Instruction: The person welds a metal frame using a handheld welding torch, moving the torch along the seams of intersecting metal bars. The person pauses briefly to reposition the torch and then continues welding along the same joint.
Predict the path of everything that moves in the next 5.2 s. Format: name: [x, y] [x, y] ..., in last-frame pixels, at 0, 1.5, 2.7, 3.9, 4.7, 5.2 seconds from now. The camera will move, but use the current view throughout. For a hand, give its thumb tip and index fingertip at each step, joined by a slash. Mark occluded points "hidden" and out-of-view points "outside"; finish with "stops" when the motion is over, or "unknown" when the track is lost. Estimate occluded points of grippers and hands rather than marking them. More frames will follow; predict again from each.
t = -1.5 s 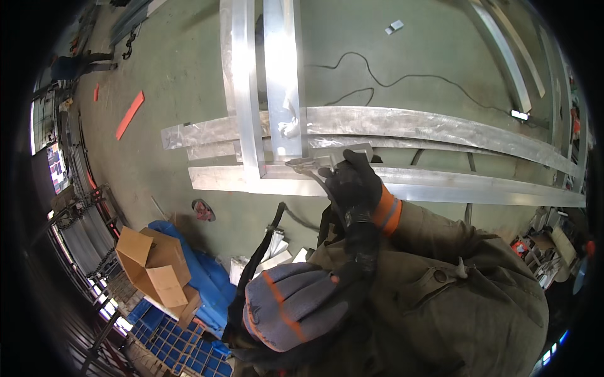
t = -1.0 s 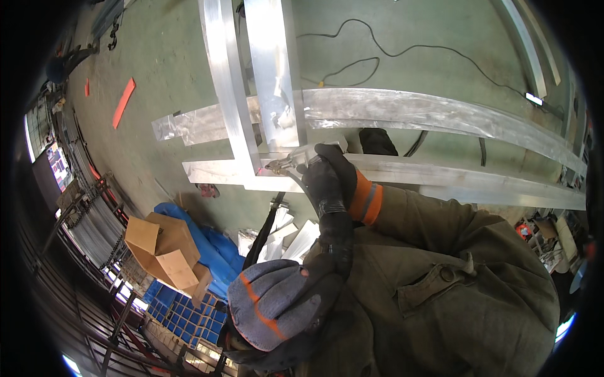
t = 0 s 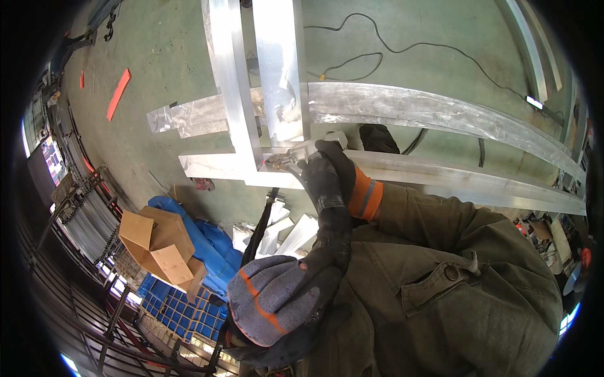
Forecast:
handheld welding torch with black taped handle: [321, 176] [318, 181] [324, 185] [323, 186] stops
left hand: [302, 308]/[316, 290] [300, 317]/[313, 302] [309, 325]/[327, 314] [310, 328]/[330, 318] [313, 329]/[335, 318] [324, 332]/[341, 325]
right hand: [311, 183]/[313, 150] [313, 164]/[304, 163] [321, 152]/[322, 171] [317, 180]/[306, 167] [313, 188]/[308, 171] [320, 163]/[307, 169]

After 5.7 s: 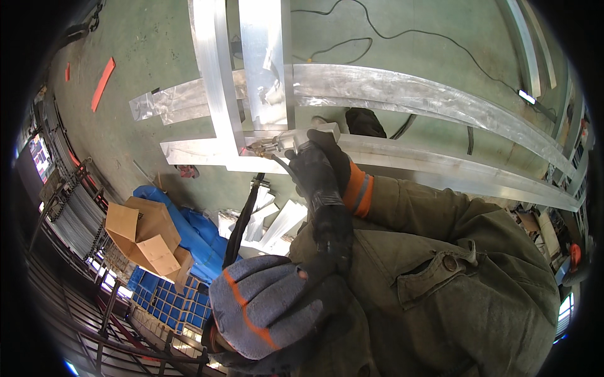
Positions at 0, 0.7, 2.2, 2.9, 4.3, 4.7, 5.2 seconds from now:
left hand: [302, 315]/[322, 304] [293, 308]/[318, 291] [301, 319]/[329, 303] [302, 303]/[320, 290] [311, 312]/[326, 297] [305, 319]/[330, 302] [309, 320]/[331, 307]
right hand: [309, 153]/[294, 152] [304, 164]/[294, 153] [314, 140]/[296, 155] [300, 173]/[298, 152] [312, 133]/[297, 150] [311, 145]/[299, 155] [309, 145]/[297, 159]

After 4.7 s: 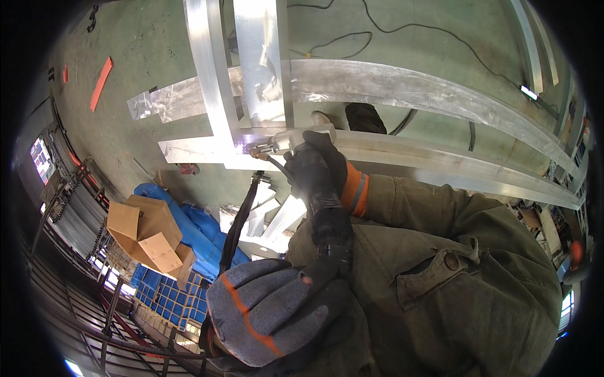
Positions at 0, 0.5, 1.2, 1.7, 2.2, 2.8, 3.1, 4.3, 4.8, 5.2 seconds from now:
handheld welding torch with black taped handle: [311, 172] [312, 173] [312, 175] [316, 174] [315, 174] [315, 175] [314, 175] [314, 166] [280, 159] [267, 162]
left hand: [302, 322]/[326, 306] [306, 322]/[327, 311] [310, 329]/[328, 315] [304, 323]/[326, 311] [310, 321]/[329, 311] [324, 318]/[333, 307] [322, 320]/[333, 307] [306, 306]/[321, 297] [289, 292]/[289, 276] [273, 293]/[270, 281]
right hand: [310, 142]/[297, 153] [308, 142]/[295, 156] [310, 137]/[294, 155] [310, 147]/[295, 152] [303, 162]/[298, 154] [311, 140]/[297, 155] [311, 140]/[298, 152] [316, 130]/[303, 137] [281, 134]/[274, 130] [270, 154]/[266, 129]

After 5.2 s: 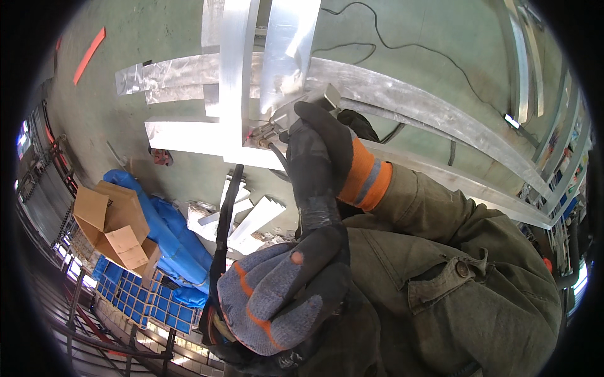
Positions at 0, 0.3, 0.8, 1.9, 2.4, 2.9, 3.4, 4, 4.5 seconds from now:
handheld welding torch with black taped handle: [309, 159] [297, 160] [288, 164] [291, 177] [293, 182] [308, 165] [302, 160] stops
left hand: [310, 307]/[324, 296] [307, 309]/[314, 299] [310, 317]/[319, 314] [308, 325]/[318, 329] [288, 314]/[288, 310] [305, 328]/[319, 326] [301, 309]/[312, 305] [303, 313]/[314, 301] [304, 314]/[310, 296]
right hand: [300, 151]/[294, 123] [291, 158]/[288, 117] [281, 169]/[279, 110] [282, 182]/[277, 114] [282, 185]/[275, 118] [295, 168]/[297, 105] [291, 173]/[292, 109] [290, 172]/[292, 110] [290, 175]/[290, 113]

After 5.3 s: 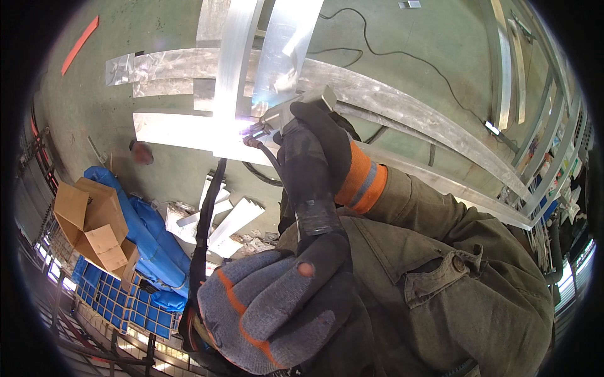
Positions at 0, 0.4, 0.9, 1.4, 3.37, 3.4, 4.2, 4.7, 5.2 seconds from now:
handheld welding torch with black taped handle: [306, 161] [306, 164] [307, 168] [346, 167] [315, 164] [316, 165] [318, 169] [320, 171] [320, 175]
left hand: [304, 310]/[301, 282] [297, 309]/[290, 280] [288, 308]/[284, 281] [338, 317]/[365, 296] [312, 305]/[339, 289] [311, 305]/[338, 289] [317, 312]/[340, 298] [322, 313]/[343, 301] [325, 315]/[344, 306]
right hand: [286, 166]/[294, 106] [285, 166]/[294, 108] [289, 172]/[294, 110] [327, 157]/[327, 128] [292, 169]/[300, 117] [292, 169]/[300, 117] [292, 173]/[303, 118] [296, 171]/[302, 117] [295, 180]/[304, 121]

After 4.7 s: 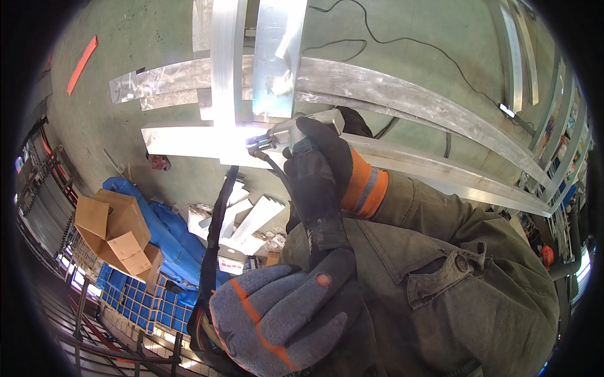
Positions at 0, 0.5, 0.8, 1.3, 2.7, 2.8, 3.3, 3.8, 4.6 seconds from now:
handheld welding torch with black taped handle: [311, 178] [311, 182] [316, 184] [318, 174] [316, 175] [318, 174] [331, 174] [337, 174] [331, 178]
left hand: [315, 316]/[330, 308] [317, 319]/[330, 313] [324, 322]/[339, 317] [324, 321]/[344, 305] [327, 313]/[335, 293] [328, 314]/[341, 292] [337, 321]/[366, 293] [350, 305]/[373, 278] [342, 307]/[368, 280]
right hand: [294, 176]/[296, 122] [295, 185]/[297, 127] [297, 188]/[301, 127] [299, 181]/[305, 123] [297, 165]/[299, 126] [297, 168]/[299, 128] [305, 170]/[303, 140] [313, 165]/[306, 147] [301, 179]/[305, 137]

